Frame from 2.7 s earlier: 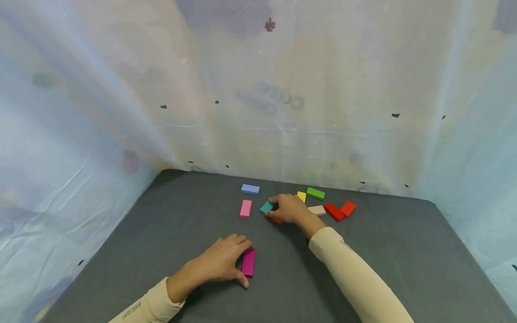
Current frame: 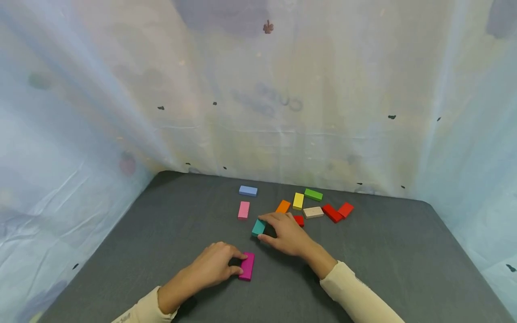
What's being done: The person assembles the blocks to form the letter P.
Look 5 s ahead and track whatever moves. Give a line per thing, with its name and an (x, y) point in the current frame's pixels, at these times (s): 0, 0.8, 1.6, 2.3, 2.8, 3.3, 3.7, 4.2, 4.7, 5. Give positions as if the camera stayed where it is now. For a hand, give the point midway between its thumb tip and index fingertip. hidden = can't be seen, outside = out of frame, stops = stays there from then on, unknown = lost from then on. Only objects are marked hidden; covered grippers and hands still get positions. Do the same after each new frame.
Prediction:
teal block: (258, 228) (251, 243) (249, 247) (249, 248) stops
right hand: (255, 229) (247, 244) (246, 247) (244, 249) (241, 250) (240, 249) (243, 245) (248, 222) (242, 212) (241, 210)

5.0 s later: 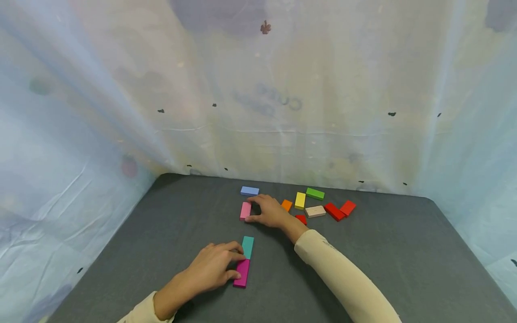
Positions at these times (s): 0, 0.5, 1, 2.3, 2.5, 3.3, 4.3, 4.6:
light pink block: (246, 211) (245, 211) (245, 211) (247, 211) (248, 213) (252, 224) stops
left hand: (240, 271) (239, 272) (240, 271) (240, 271) (240, 271) (240, 270) (243, 263) (244, 261)
right hand: (243, 211) (242, 213) (241, 213) (243, 212) (244, 214) (248, 225) stops

